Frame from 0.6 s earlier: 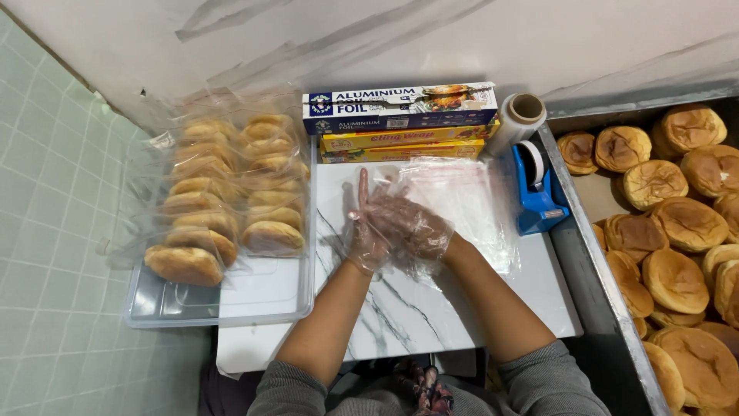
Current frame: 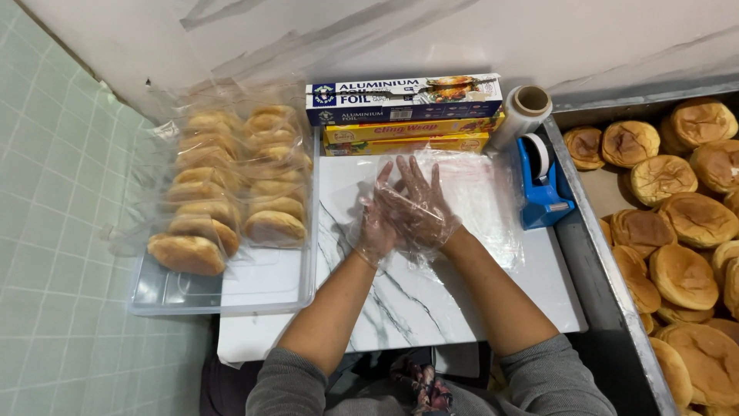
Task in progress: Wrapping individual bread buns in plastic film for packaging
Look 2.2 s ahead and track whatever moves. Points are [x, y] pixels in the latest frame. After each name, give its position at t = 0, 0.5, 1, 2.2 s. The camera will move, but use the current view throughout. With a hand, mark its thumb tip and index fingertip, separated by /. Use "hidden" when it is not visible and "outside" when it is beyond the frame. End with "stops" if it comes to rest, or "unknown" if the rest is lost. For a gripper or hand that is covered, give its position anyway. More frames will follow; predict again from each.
left hand: [361, 197]/[385, 162] [369, 193]/[385, 164] [381, 199]/[379, 158] [389, 218]/[382, 182]
right hand: [389, 214]/[379, 180] [428, 229]/[401, 179] [446, 235]/[431, 190] [392, 219]/[400, 177]

